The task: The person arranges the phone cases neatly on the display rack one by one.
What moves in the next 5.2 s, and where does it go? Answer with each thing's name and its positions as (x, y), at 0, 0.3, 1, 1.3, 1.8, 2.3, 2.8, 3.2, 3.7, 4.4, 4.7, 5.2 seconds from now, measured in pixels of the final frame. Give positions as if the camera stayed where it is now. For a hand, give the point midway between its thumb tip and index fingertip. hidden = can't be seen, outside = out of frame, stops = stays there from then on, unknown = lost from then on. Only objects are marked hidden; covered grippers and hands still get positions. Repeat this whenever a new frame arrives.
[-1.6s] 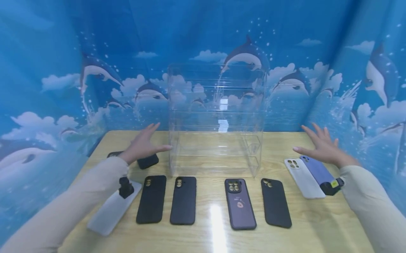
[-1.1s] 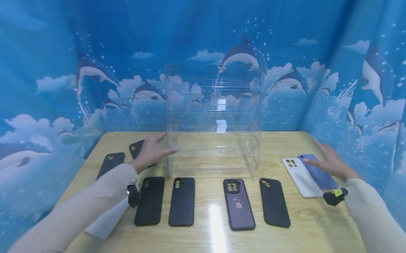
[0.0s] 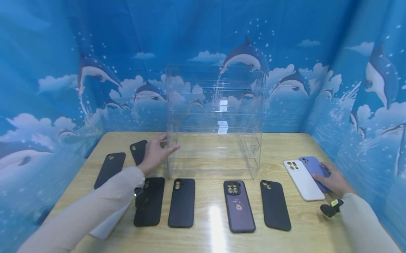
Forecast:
lavender phone case: (317, 173) (318, 173) (317, 173) (316, 173) (319, 170) (317, 152) (308, 124) (296, 101) (276, 76) (257, 59) (252, 54) (250, 51)
right hand: (318, 168) (319, 167) (317, 168) (316, 167) (319, 163) (317, 143) (309, 112) (298, 88) (279, 64) (258, 49) (253, 44) (253, 42)

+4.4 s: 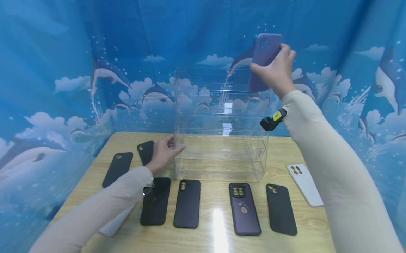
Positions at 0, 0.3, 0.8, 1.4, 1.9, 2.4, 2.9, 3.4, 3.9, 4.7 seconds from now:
lavender phone case: (265, 63) (260, 58) (258, 55) (252, 61) (250, 65) stops
right hand: (266, 52) (261, 48) (261, 45) (254, 53) (252, 55) (252, 55) (251, 58) (253, 58) (272, 68) (291, 108)

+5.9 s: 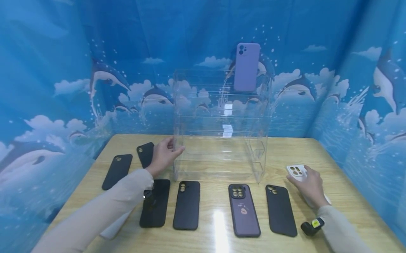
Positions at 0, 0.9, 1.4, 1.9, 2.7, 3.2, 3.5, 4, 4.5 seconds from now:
white phone case: (307, 184) (307, 185) (305, 184) (303, 176) (292, 151) (279, 129) (260, 116) (241, 99) (229, 78)
right hand: (297, 171) (300, 174) (300, 173) (300, 162) (293, 134) (282, 110) (267, 99) (247, 85) (233, 65)

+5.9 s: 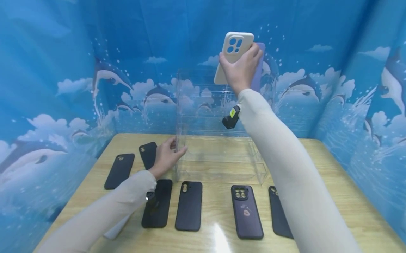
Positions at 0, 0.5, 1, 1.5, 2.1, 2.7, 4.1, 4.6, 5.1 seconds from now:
white phone case: (233, 59) (229, 61) (228, 64) (225, 64) stops
black phone case: (279, 214) (279, 214) (279, 214) (279, 214) (279, 214) (279, 214) (279, 214) (279, 214) (291, 214)
right hand: (234, 46) (231, 47) (228, 50) (226, 50) (226, 52) (228, 57) (271, 156) (276, 185) (276, 191)

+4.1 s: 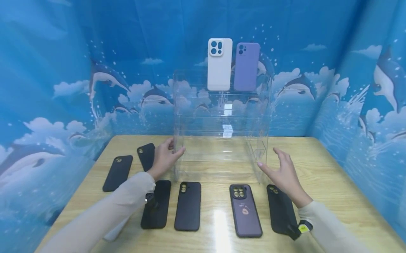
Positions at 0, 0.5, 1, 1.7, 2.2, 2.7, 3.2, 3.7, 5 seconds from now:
black phone case: (281, 209) (281, 209) (284, 210) (286, 208) (291, 206) (287, 191) (270, 175) (259, 151) (219, 100)
right hand: (267, 155) (273, 183) (274, 189) (276, 189) (280, 182) (278, 165) (265, 147) (256, 127) (217, 80)

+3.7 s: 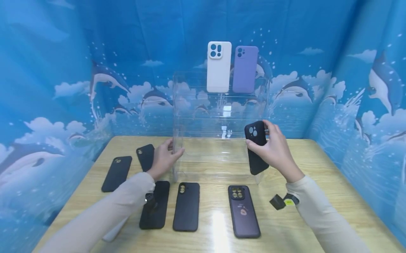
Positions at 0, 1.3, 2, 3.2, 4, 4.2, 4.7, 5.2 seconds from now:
black phone case: (257, 148) (219, 101) (213, 76) (206, 54) (203, 60) (203, 60) (200, 64) (197, 68)
right hand: (254, 129) (216, 82) (214, 55) (216, 37) (207, 42) (207, 41) (204, 44) (199, 47)

